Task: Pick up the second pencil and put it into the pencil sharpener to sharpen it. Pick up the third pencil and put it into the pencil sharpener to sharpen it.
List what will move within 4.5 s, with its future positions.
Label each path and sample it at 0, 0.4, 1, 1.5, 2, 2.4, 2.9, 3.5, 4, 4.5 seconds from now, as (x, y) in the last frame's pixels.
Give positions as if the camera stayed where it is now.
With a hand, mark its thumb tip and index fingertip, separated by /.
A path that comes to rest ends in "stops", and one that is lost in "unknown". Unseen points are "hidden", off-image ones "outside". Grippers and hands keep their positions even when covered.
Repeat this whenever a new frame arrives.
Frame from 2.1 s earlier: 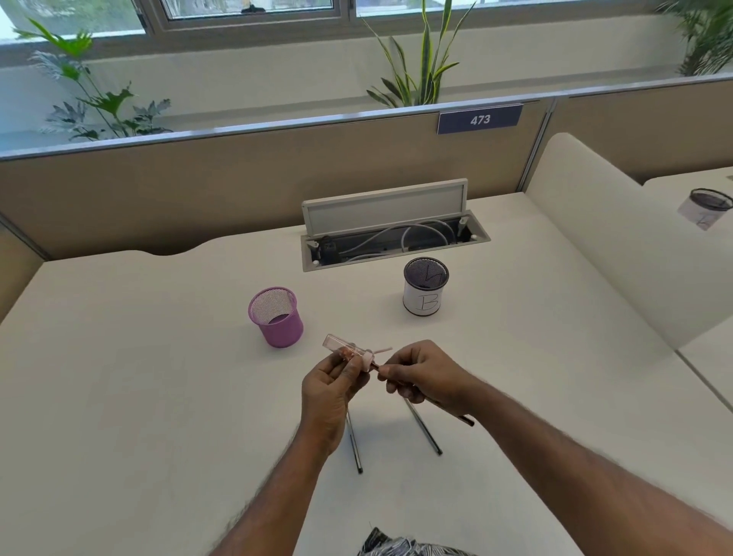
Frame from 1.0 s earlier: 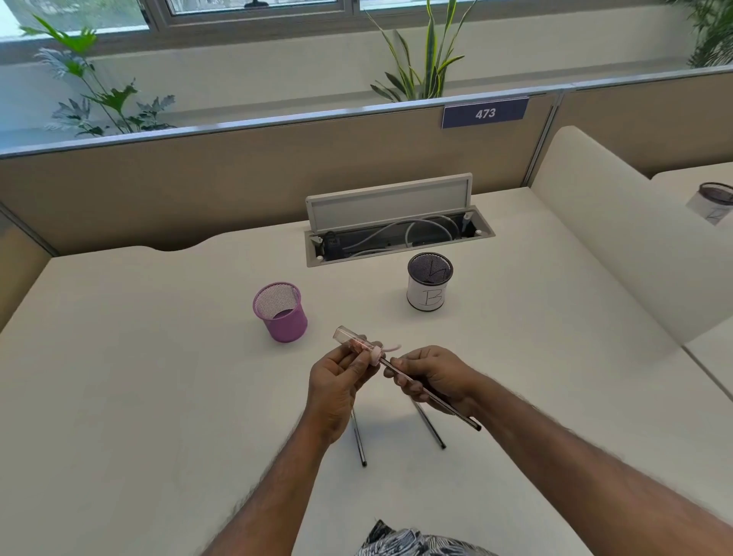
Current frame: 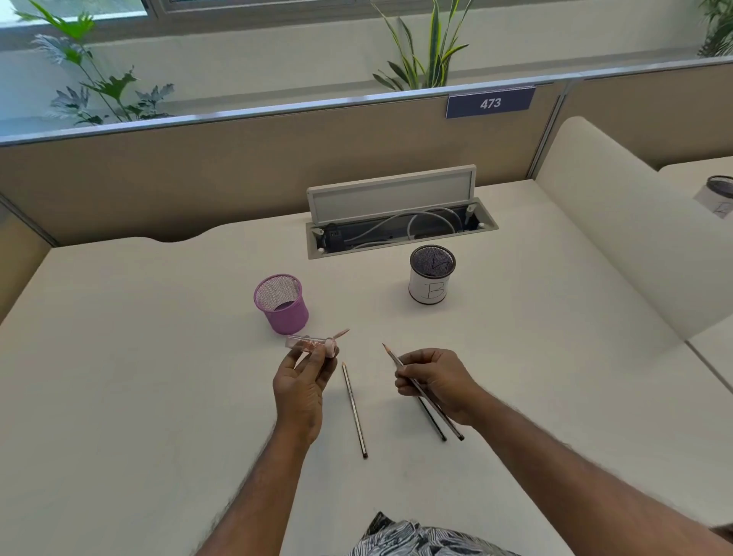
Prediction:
clear pencil sharpener body: (306, 344) (302, 352) (295, 355) (294, 357) (292, 357) (300, 360) (314, 355) (324, 369) (323, 360) (319, 356)
pink sharpener cap: (331, 347) (327, 355) (322, 359) (321, 360) (319, 359) (322, 359) (334, 355) (344, 373) (344, 366) (345, 366)
black and silver pencil: (423, 391) (398, 390) (392, 399) (392, 401) (398, 406) stops
black and silver pencil: (355, 410) (355, 410) (355, 410) (355, 410) (350, 408) (373, 390) (388, 371) (393, 382) stops
left hand: (324, 348)/(320, 340) (318, 357)/(315, 347) (314, 361)/(309, 353) (313, 361)/(308, 353) (311, 362)/(305, 353) (314, 358)/(309, 356) (324, 353)/(319, 350) (333, 364)/(310, 354) (332, 356)/(313, 341) (334, 349)/(311, 346)
right hand: (399, 374)/(399, 368) (392, 382)/(392, 377) (389, 382)/(387, 386) (381, 379)/(389, 379) (357, 418)/(369, 414) (383, 403)/(384, 402) (398, 377)/(396, 377) (407, 386)/(409, 391) (392, 390)/(394, 392) (387, 391)/(394, 384)

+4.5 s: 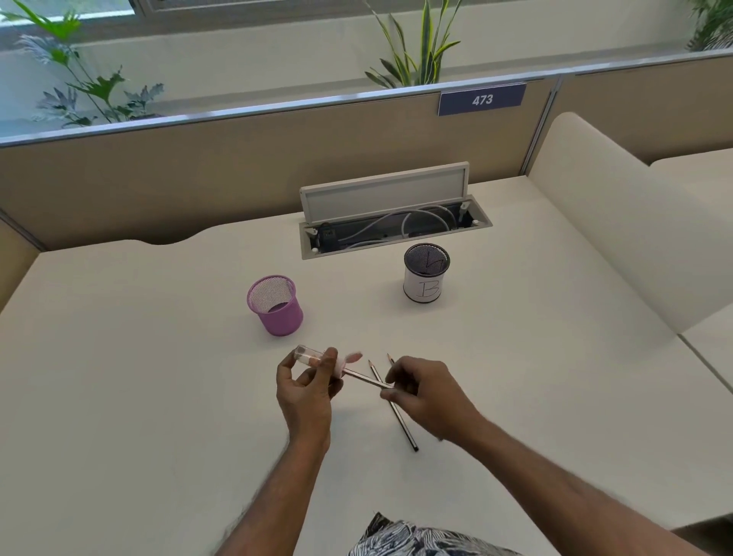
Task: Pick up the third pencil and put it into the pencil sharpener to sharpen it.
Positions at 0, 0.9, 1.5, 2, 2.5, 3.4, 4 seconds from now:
clear pencil sharpener body: (314, 358) (328, 349) (325, 350) (330, 350) (326, 349) stops
pink sharpener cap: (340, 367) (351, 361) (356, 357) (356, 359) (356, 355) stops
black and silver pencil: (389, 387) (394, 383) (396, 368) (398, 376) (403, 366) (400, 369) (398, 364)
left hand: (328, 350)/(306, 347) (339, 352)/(326, 331) (346, 342)/(339, 346) (353, 353)/(344, 339) (350, 344)/(343, 347) (345, 337)/(341, 339) (350, 342)/(350, 345)
right hand: (383, 391)/(390, 384) (394, 384)/(396, 393) (399, 367)/(404, 370) (396, 375)/(404, 385) (397, 370)/(405, 368) (387, 378)/(397, 369) (392, 367)/(401, 371)

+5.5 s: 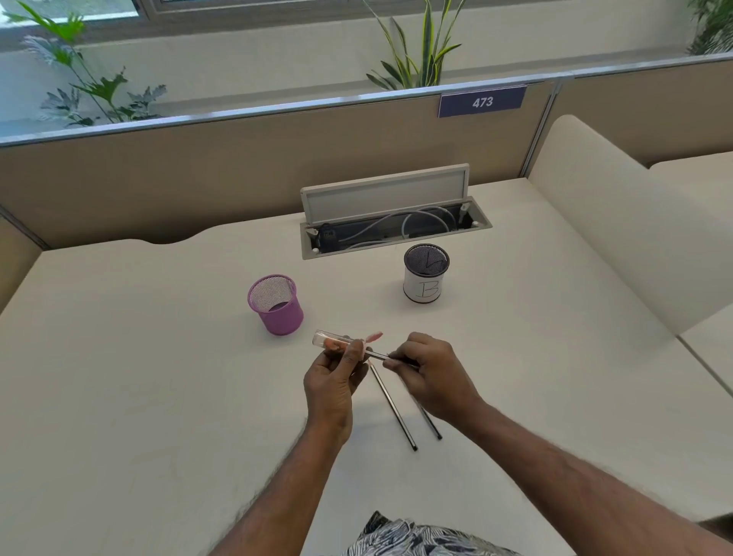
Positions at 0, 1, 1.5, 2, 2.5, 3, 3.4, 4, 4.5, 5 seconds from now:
clear pencil sharpener body: (333, 342) (335, 343) (337, 338) (333, 337) (335, 340) (339, 335) (343, 334) (309, 337) (311, 351) (314, 359)
pink sharpener cap: (363, 350) (368, 350) (366, 347) (364, 352) (366, 344) (368, 345) (370, 346) (333, 338) (334, 352) (336, 360)
black and silver pencil: (401, 362) (398, 360) (398, 363) (396, 369) (409, 353) (397, 358) (412, 369) (429, 374) (424, 362) (430, 385)
left hand: (357, 344)/(357, 342) (361, 340)/(359, 344) (359, 346)/(366, 341) (360, 342)/(361, 345) (361, 341)/(364, 342) (365, 346)/(369, 338) (368, 348)/(372, 339) (324, 340)/(318, 328) (328, 353)/(319, 343) (330, 361)/(317, 353)
right hand: (387, 360)/(390, 362) (390, 359)/(396, 358) (386, 363)/(389, 370) (380, 380)/(389, 368) (390, 349)/(398, 350) (388, 354)/(396, 366) (392, 355)/(392, 376) (405, 351)/(399, 364) (420, 364)/(419, 361) (421, 371)/(421, 373)

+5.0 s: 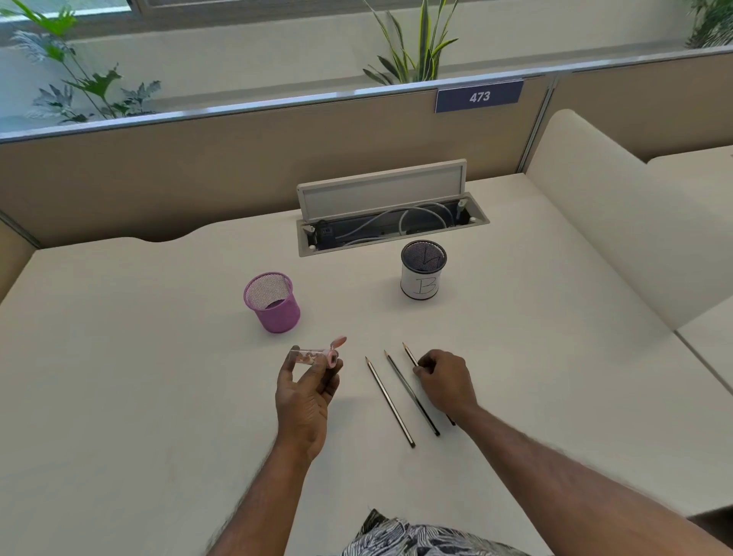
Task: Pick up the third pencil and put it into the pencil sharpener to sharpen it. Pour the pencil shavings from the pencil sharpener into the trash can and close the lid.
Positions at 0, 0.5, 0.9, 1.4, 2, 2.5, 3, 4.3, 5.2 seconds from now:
clear pencil sharpener body: (310, 357) (311, 358) (318, 360) (342, 350) (367, 325) (379, 328) (419, 283) (441, 243) (439, 240)
pink sharpener cap: (332, 358) (331, 358) (337, 360) (365, 346) (381, 310) (384, 308) (396, 281) (426, 244) (417, 245)
left hand: (326, 359)/(314, 350) (325, 359)/(309, 349) (329, 360)/(312, 351) (348, 349)/(332, 337) (353, 342)/(355, 336) (375, 350)/(374, 339) (393, 279)/(394, 276) (422, 235)/(421, 235) (419, 237)/(417, 230)
right hand: (418, 368)/(419, 370) (413, 369)/(416, 369) (423, 363)/(423, 363) (364, 361)/(367, 318) (380, 318)/(380, 304) (384, 317)/(387, 299) (417, 282)/(415, 278) (435, 247)/(436, 235) (432, 241)/(430, 234)

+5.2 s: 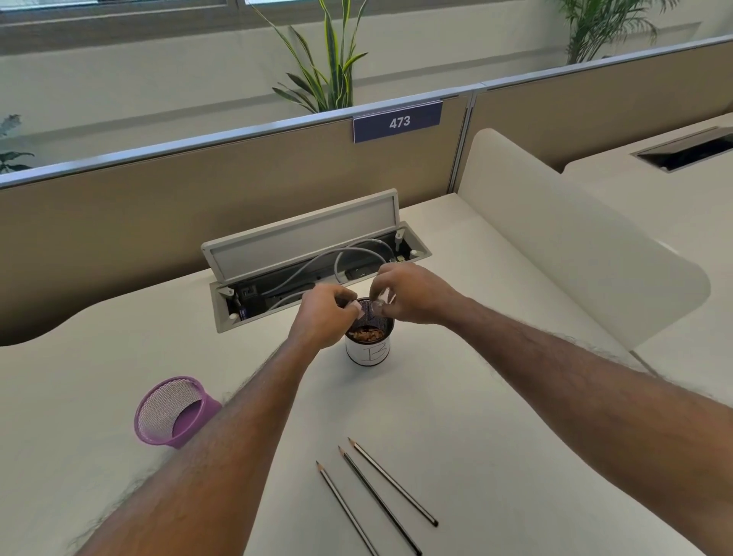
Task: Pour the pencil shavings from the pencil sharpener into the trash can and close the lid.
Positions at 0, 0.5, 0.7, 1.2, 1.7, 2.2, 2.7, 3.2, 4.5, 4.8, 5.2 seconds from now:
clear pencil sharpener body: (381, 303) (384, 296) (389, 290) (371, 298) (357, 314) (348, 331) (350, 344) (342, 354) (324, 400) (313, 398) (315, 392)
pink sharpener cap: (357, 311) (349, 307) (347, 307) (343, 312) (306, 332) (309, 357) (311, 365) (306, 366) (299, 409) (297, 403) (295, 401)
left hand: (358, 302)/(355, 291) (351, 301)/(347, 285) (346, 304)/(344, 289) (325, 310)/(338, 300) (283, 320)/(319, 332) (285, 340)/(317, 351) (296, 352)/(319, 360) (290, 347)/(315, 369) (291, 395)/(298, 412) (296, 389)/(298, 400) (294, 389)/(296, 401)
right hand: (374, 306)/(370, 297) (372, 301)/(373, 279) (377, 296)/(382, 275) (387, 291)/(377, 287) (347, 318)/(343, 305) (329, 345)/(329, 323) (331, 363)/(328, 339) (329, 370)/(324, 346) (319, 410)/(317, 393) (319, 401)/(317, 387) (317, 404)/(311, 378)

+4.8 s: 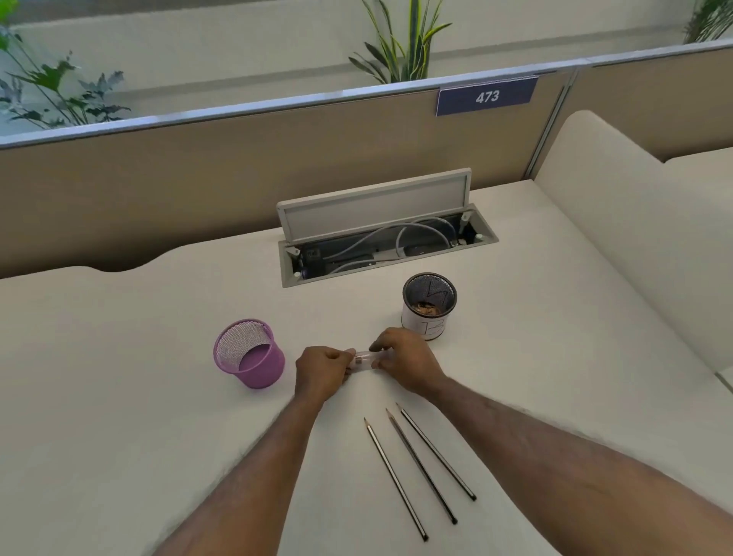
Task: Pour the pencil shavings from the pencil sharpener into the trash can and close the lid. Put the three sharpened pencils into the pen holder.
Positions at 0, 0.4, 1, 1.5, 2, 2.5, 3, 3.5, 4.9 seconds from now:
black and silver pencil: (395, 479) (395, 479) (395, 479) (395, 479) (395, 479) (395, 479) (395, 479) (390, 493) (231, 350)
dark striped pencil: (420, 465) (420, 465) (420, 465) (420, 465) (420, 465) (420, 465) (420, 465) (419, 474) (242, 339)
left hand: (353, 349)/(353, 360) (351, 349)/(352, 360) (342, 348)/(343, 368) (348, 379)/(353, 377) (351, 378)/(347, 369) (350, 380)/(339, 370) (373, 442)/(360, 472) (385, 469)/(379, 484) (228, 335)/(240, 336)
right hand: (373, 364)/(371, 351) (369, 367)/(366, 342) (374, 369)/(369, 336) (385, 382)/(384, 354) (383, 384)/(384, 350) (386, 385)/(385, 350) (403, 437)/(410, 436) (404, 449)/(407, 446) (237, 329)/(230, 326)

